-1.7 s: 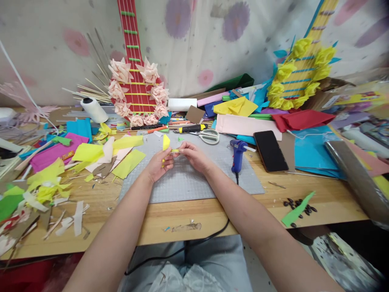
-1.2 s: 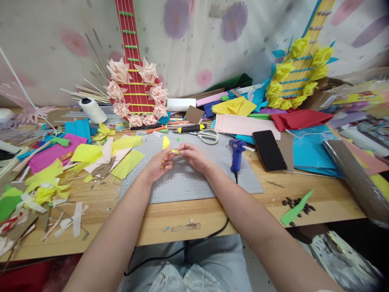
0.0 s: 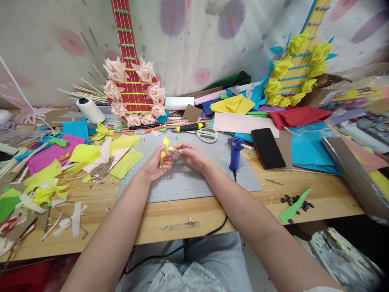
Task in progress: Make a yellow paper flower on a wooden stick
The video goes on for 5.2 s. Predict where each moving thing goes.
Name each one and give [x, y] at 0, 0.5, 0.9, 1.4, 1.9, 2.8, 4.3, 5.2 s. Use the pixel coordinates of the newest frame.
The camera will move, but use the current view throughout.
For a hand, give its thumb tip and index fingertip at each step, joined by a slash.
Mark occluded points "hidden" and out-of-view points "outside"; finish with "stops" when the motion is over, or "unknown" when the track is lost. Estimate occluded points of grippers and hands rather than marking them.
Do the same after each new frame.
folded yellow paper petals: [165, 149] [165, 149] [165, 149] [165, 149] [164, 149] [161, 147] [161, 146] [158, 145]
right hand: [177, 152]/[174, 150] [177, 150]/[176, 150] [176, 149]/[176, 149] [175, 149]/[177, 151] [175, 150]/[177, 151] [171, 155]/[171, 149] [174, 152]/[172, 150] [172, 151]/[173, 141]

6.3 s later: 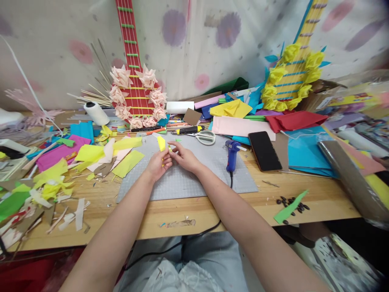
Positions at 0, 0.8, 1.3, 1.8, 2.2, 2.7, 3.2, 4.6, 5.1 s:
folded yellow paper petals: [162, 147] [163, 149] [171, 152] [173, 154] [172, 151] [161, 152] [160, 151] [164, 152] [165, 153]
thin wooden stick with yellow tip: [170, 148] [185, 143] [180, 143] [183, 143] [178, 143] [179, 139] [170, 154] [172, 154] [173, 154]
left hand: [170, 148]/[167, 153] [167, 147]/[170, 152] [175, 153]/[178, 159] [175, 148]/[180, 154] [174, 153]/[176, 158] [166, 155]/[167, 157] stops
right hand: [170, 153]/[167, 143] [181, 144]/[179, 142] [173, 148]/[178, 141] [178, 147]/[183, 139] [173, 148]/[178, 140] [174, 142]/[175, 138] [169, 155]/[168, 156] stops

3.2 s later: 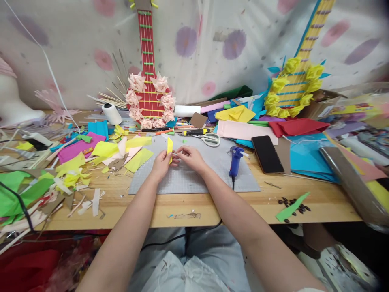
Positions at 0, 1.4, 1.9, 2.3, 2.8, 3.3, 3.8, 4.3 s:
left hand: [174, 153]/[175, 153] [177, 154]/[174, 155] [177, 153]/[174, 155] [174, 149]/[173, 154] [170, 148]/[170, 153] [171, 149]/[170, 153] [167, 150]/[167, 154] [171, 151]/[170, 154]

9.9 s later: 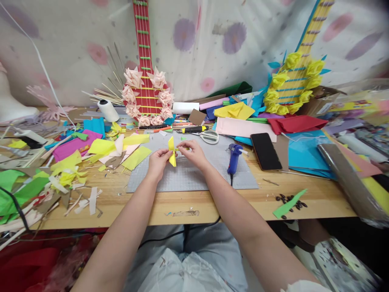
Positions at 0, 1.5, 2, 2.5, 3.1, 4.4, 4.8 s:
left hand: [175, 151]/[172, 150] [172, 147]/[170, 149] [170, 147]/[171, 147] [167, 145]/[166, 146] [170, 146]/[168, 145] [169, 141]/[172, 142] [172, 143]/[172, 143]

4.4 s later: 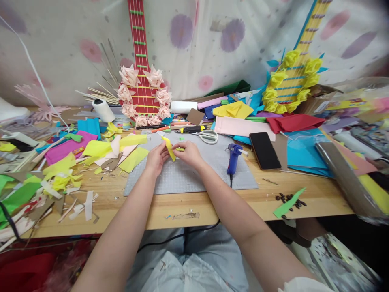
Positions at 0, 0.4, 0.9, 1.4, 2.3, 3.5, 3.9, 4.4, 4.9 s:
left hand: [167, 142]/[170, 143] [170, 143]/[171, 143] [171, 144]/[171, 146] [172, 145]/[172, 148] [174, 152]/[175, 151] [172, 150]/[170, 148] [173, 149]/[170, 148] [173, 148]/[173, 149] [170, 147]/[171, 148]

